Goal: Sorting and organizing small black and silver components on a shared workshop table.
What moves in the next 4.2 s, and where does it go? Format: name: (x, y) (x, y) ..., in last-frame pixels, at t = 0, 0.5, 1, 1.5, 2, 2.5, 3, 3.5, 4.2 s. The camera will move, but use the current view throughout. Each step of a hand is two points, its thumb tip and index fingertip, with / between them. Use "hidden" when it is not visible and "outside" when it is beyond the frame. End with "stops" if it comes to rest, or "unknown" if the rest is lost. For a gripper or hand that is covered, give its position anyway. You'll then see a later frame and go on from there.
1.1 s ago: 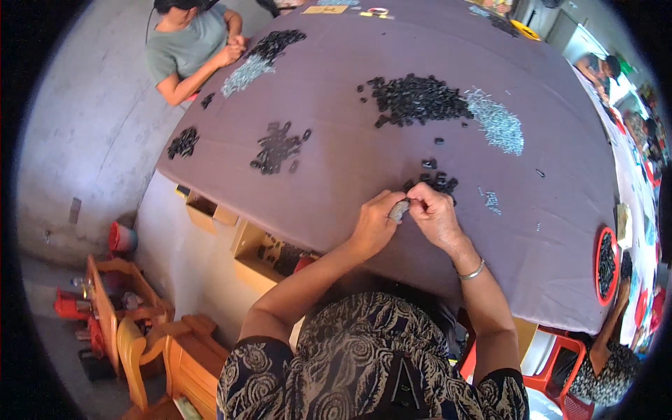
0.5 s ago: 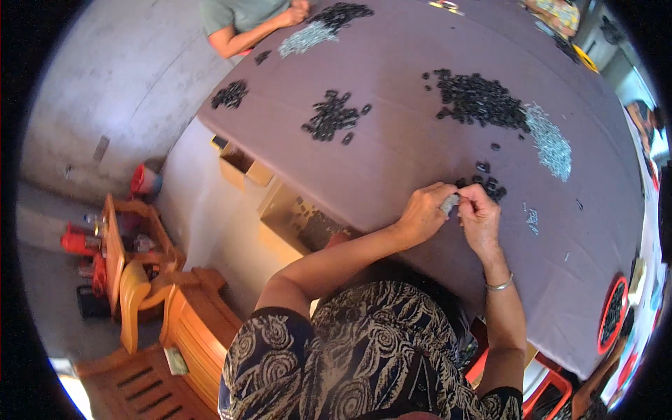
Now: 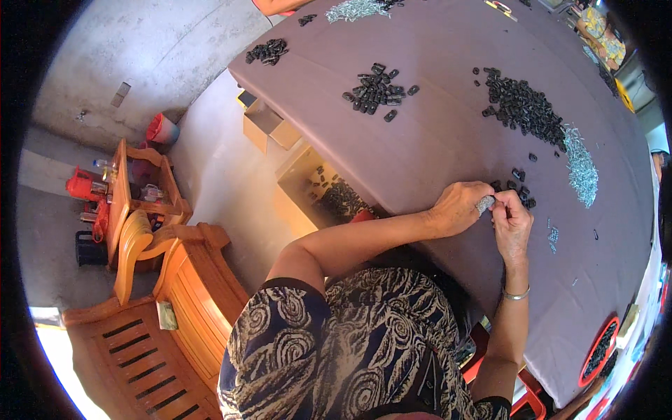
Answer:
left hand: (481, 204)/(489, 194) (477, 201)/(487, 193) (477, 198)/(488, 191) (479, 190)/(486, 189) (476, 192)/(484, 192) (479, 185)/(486, 187) (479, 192)/(490, 188) (480, 195)/(490, 185) (474, 195)/(486, 188)

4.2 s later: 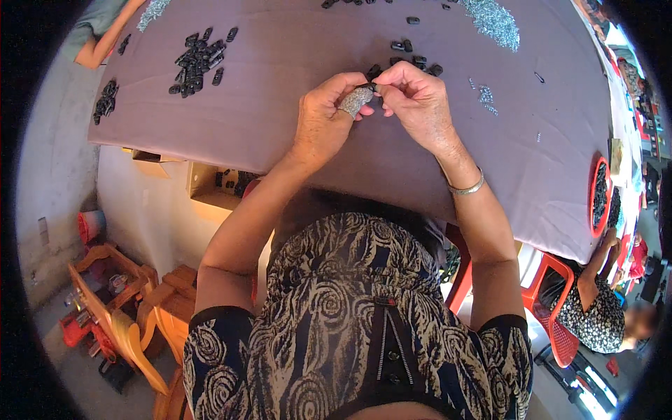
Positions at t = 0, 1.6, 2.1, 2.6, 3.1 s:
left hand: (357, 97)/(368, 81) (238, 59)/(238, 46) (324, 79)/(330, 94) (330, 78)/(327, 112) (353, 91)/(350, 104)
right hand: (381, 86)/(378, 86) (421, 66)/(417, 59) (443, 59)/(438, 52) (418, 78)/(410, 63) (408, 72)/(403, 55)

